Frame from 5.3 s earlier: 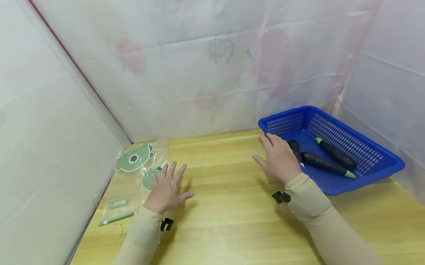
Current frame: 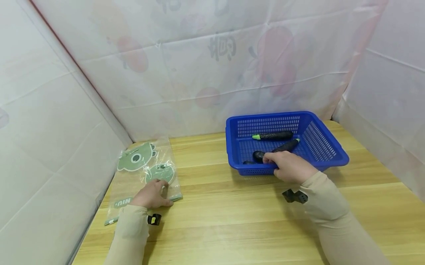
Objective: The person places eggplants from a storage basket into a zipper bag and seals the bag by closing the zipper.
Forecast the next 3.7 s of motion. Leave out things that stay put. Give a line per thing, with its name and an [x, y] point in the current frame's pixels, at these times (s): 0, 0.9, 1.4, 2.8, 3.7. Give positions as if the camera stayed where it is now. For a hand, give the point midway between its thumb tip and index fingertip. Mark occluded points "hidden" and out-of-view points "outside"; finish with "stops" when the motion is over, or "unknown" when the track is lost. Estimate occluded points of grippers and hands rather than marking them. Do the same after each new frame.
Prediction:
clear zipper bag with green cartoon print: [143, 179] [144, 179] [144, 178] [162, 173] [163, 173]
left hand: [176, 196] [148, 209] [145, 206] [178, 190] [179, 199]
right hand: [277, 168] [277, 168] [276, 168] [272, 167] [281, 150]

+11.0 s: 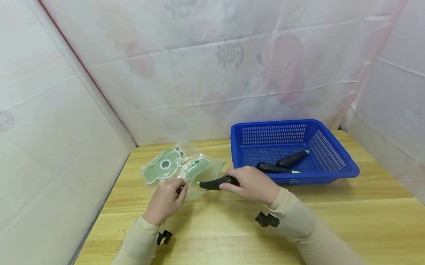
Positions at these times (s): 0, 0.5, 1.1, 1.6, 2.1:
dark eggplant with bright green stem: [219, 183] [206, 192] [200, 193] [199, 194] [195, 196]
right hand: [229, 186] [218, 194] [216, 193] [215, 198] [210, 195]

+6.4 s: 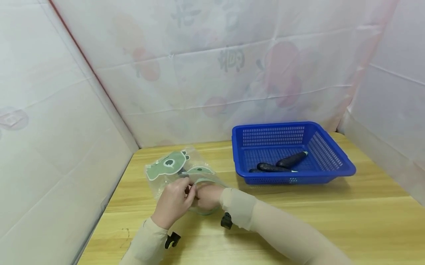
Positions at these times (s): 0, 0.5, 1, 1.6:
right hand: [196, 203] [209, 212] [227, 198] unknown

